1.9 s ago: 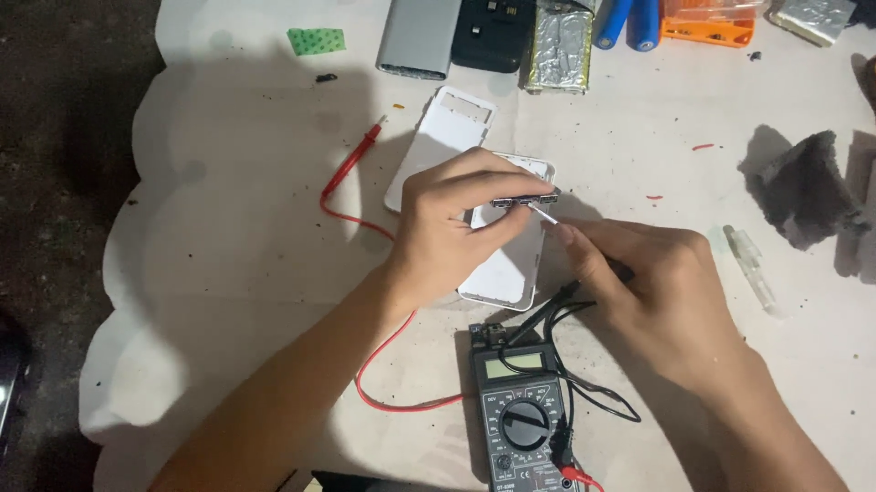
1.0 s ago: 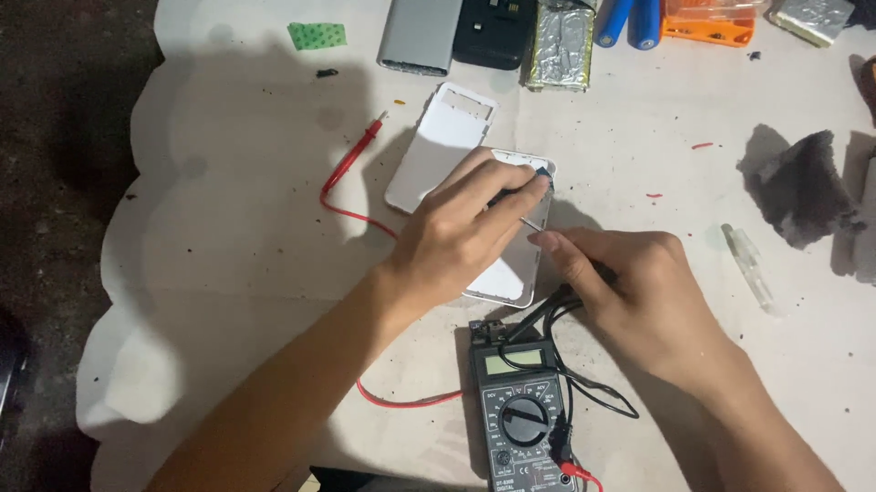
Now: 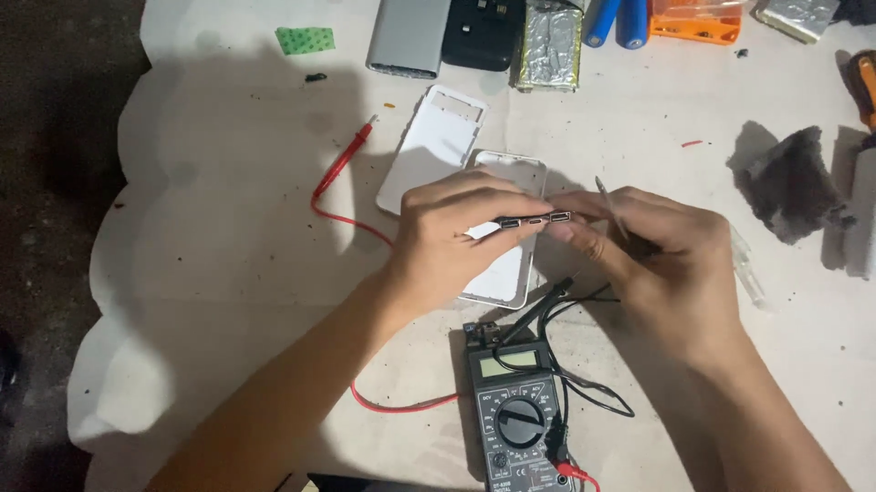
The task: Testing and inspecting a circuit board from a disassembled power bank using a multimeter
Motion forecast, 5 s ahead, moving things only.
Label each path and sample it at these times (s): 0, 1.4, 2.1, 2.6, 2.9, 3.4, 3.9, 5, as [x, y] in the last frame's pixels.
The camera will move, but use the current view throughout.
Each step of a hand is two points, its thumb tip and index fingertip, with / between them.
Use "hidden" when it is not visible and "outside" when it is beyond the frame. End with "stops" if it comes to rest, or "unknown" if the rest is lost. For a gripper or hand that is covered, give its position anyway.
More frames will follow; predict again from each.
small blue circuit board with USB ports: [532, 219] [547, 187] stops
blue-handled screwdriver: [635, 243] [604, 255] [601, 259] [602, 266] [600, 262] [640, 249] [613, 259] [607, 258]
left hand: [544, 220]/[545, 208] [529, 198]/[533, 189] [528, 199]/[534, 190] [530, 199]/[535, 193] [532, 200]/[535, 192] [535, 197]/[529, 181] [533, 198]/[533, 184] [532, 196]/[536, 192]
right hand: [556, 237]/[555, 205] [565, 241]/[554, 218] [561, 239]/[586, 269] [559, 240]/[549, 230] [557, 238]/[548, 234] [591, 211]/[604, 259] [565, 230]/[568, 252] [560, 230]/[594, 272]

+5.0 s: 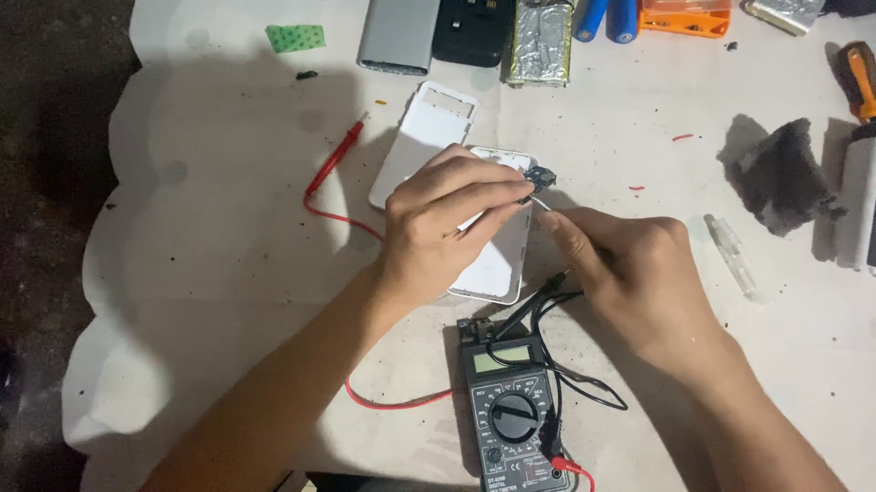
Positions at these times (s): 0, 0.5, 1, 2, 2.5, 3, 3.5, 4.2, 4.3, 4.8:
small blue circuit board with USB ports: [532, 182] [530, 173] [532, 181] [544, 211] [549, 210] [549, 211] [551, 215] [561, 209] [565, 205] [546, 216]
blue-handled screwdriver: [598, 251] [653, 231] [703, 168] [646, 142] stops
left hand: [524, 191]/[528, 187] [523, 189]/[516, 170] [523, 189]/[514, 173] [538, 225]/[529, 209] [542, 224]/[538, 186] [539, 224]/[535, 192] [540, 224]/[538, 203] [534, 217]/[530, 198] [528, 209]/[519, 197] [538, 221]/[539, 201]
right hand: [552, 225]/[588, 266] [599, 196]/[578, 195] [711, 178]/[685, 140] [571, 222]/[569, 214] [568, 223]/[573, 214] [571, 221]/[575, 210] [571, 222]/[575, 211] [580, 216]/[584, 205] [582, 215]/[588, 200] [556, 241]/[566, 202]

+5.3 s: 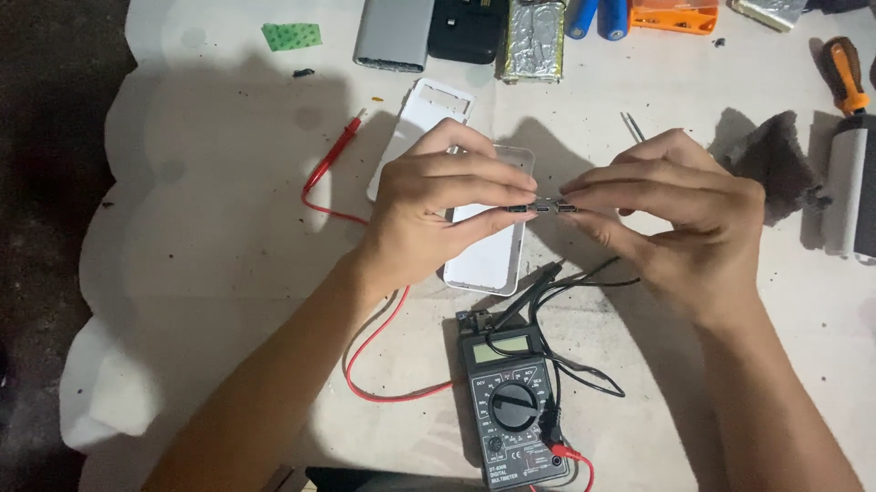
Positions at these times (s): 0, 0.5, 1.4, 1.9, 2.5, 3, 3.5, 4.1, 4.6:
small blue circuit board with USB ports: [542, 206] [527, 190] [533, 198] [539, 198] [535, 200] [536, 200] [492, 160] [503, 152] [508, 158]
blue-handled screwdriver: [637, 130] [637, 130] [637, 130] [637, 130] [637, 130] [637, 130] [668, 182] [605, 222] [596, 221]
left hand: [530, 211]/[531, 190] [522, 201]/[514, 180] [512, 182]/[530, 193] [526, 188]/[512, 213] [516, 181]/[492, 223] [514, 195]/[527, 192] [498, 164]/[496, 127] [495, 168]/[519, 131] [502, 171]/[528, 135]
right hand: [563, 218]/[574, 205] [575, 212]/[582, 181] [574, 206]/[560, 221] [552, 212]/[560, 217] [564, 207]/[556, 218] [563, 211]/[562, 209] [626, 168]/[649, 139] [587, 214]/[536, 167] [574, 206]/[538, 168]

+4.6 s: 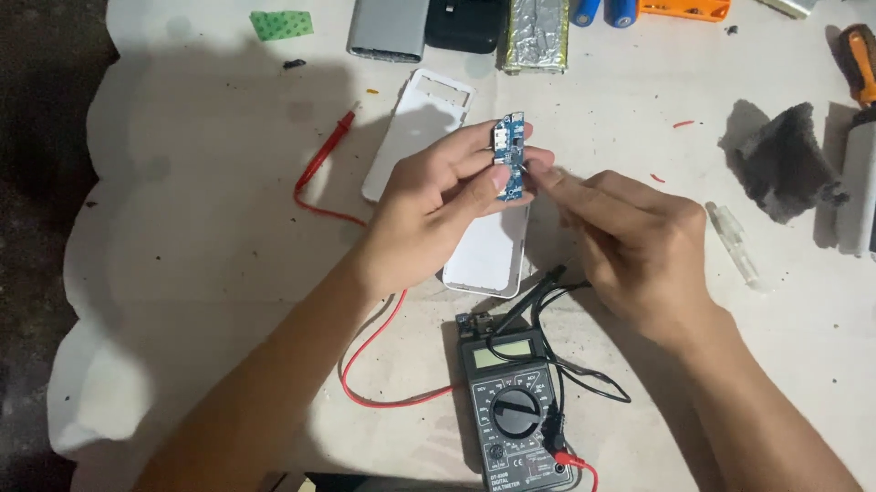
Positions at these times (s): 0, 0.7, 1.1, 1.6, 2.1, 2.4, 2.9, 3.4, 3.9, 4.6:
small blue circuit board with USB ports: [509, 156] [508, 171] [510, 167] [513, 163] [514, 164] [512, 166] [500, 161] [502, 150] [502, 166] [491, 165]
blue-handled screwdriver: [602, 223] [600, 226] [600, 224] [607, 226] [612, 222] [601, 229] [684, 178] [719, 172] stops
left hand: [503, 170]/[531, 130] [505, 182]/[530, 152] [505, 177]/[533, 147] [506, 177]/[538, 147] [506, 177]/[537, 143] [505, 176]/[532, 142] [502, 165]/[518, 123] [505, 166]/[521, 117] [496, 171]/[518, 137] [497, 169]/[512, 150]
right hand: [578, 205]/[541, 165] [585, 226]/[541, 203] [583, 216]/[541, 194] [579, 212]/[543, 198] [564, 202]/[539, 184] [570, 214]/[540, 199] [635, 151]/[623, 119] [692, 148]/[688, 110] [713, 120]/[705, 106] [576, 157]/[589, 158]

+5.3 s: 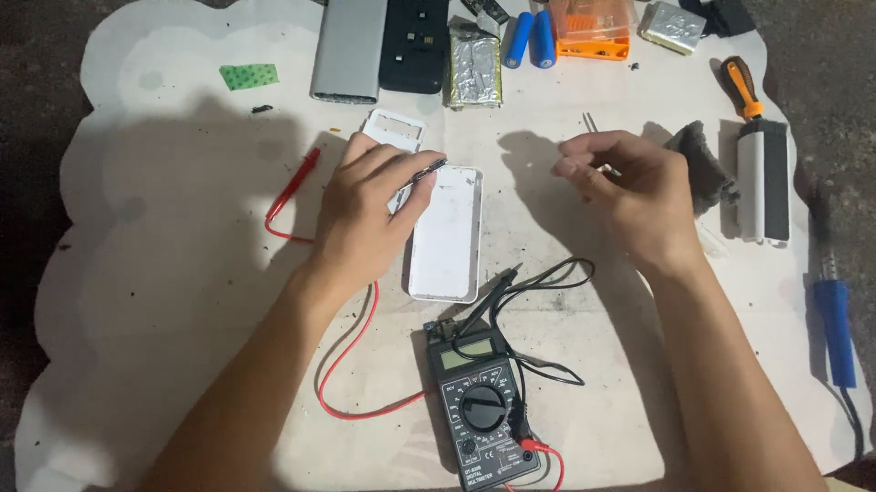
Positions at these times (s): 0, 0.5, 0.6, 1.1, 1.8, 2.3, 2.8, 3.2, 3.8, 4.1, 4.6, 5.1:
small blue circuit board with USB ports: [422, 174] [434, 204] [438, 205] [473, 206] [519, 190] [508, 189] [508, 189] [508, 189] [508, 189] [508, 189] [504, 192] [448, 212]
red multimeter probe: [294, 183] [294, 183] [294, 183] [294, 183] [294, 183] [294, 183] [294, 183] [294, 183] [294, 183] [290, 174] [445, 154] [386, 147]
black multimeter probe: [489, 302] [489, 302] [489, 302] [489, 302] [489, 302] [495, 296] [608, 266] [673, 271] [646, 256] [584, 163] [546, 181] [491, 203]
left hand: [432, 174]/[443, 158] [461, 198]/[450, 187] [465, 199]/[453, 190] [483, 216]/[487, 202] [437, 195]/[436, 172] [407, 164]/[397, 143] [278, 200]/[271, 174] [362, 211]/[349, 186] [307, 212]/[270, 187] [273, 199]/[283, 185] [421, 178]/[431, 163] [368, 139]/[373, 146]
right hand: [562, 164]/[564, 155] outside outside [496, 211]/[490, 195] [536, 210]/[550, 171] [538, 277]/[502, 257] [583, 271]/[582, 270] [630, 275]/[642, 260] [629, 229]/[610, 236] [548, 162]/[536, 154] [512, 209]/[519, 176] [453, 228]/[449, 197]

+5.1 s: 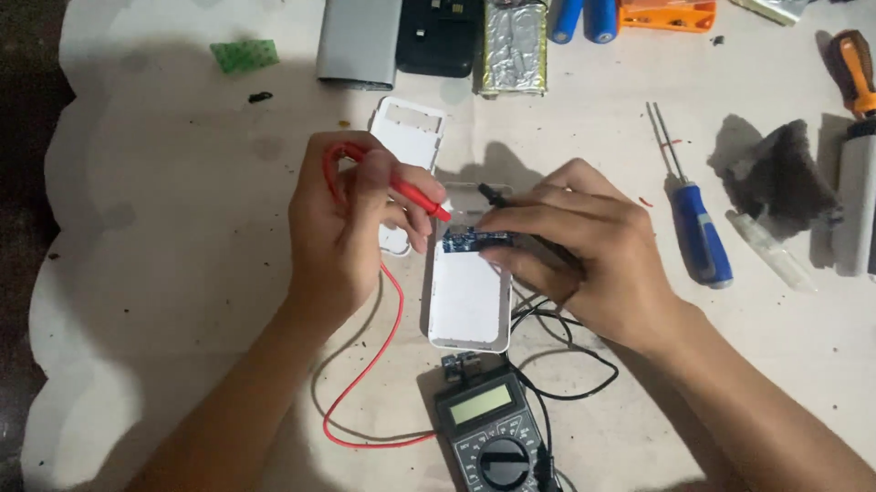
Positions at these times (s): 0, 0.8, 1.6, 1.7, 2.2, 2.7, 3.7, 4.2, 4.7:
red multimeter probe: [402, 187] [403, 202] [405, 206] [404, 209] [402, 208] [395, 205] [385, 218] [388, 219] [395, 219]
black multimeter probe: [531, 230] [569, 229] [563, 230] [560, 233] [565, 225] [563, 225] [560, 224] stops
left hand: [380, 159]/[387, 162] [442, 213]/[446, 211] [442, 212]/[443, 208] [443, 213]/[441, 211] [443, 210]/[441, 208] [441, 208]/[436, 204] [427, 203]/[424, 206] [431, 206]/[426, 213] [437, 216]/[431, 214]
right hand: [484, 263]/[480, 225] [541, 232]/[528, 222] [531, 231]/[520, 231] [531, 230]/[520, 230] [534, 220]/[520, 226] [537, 217]/[531, 233] [531, 224]/[523, 241] stops

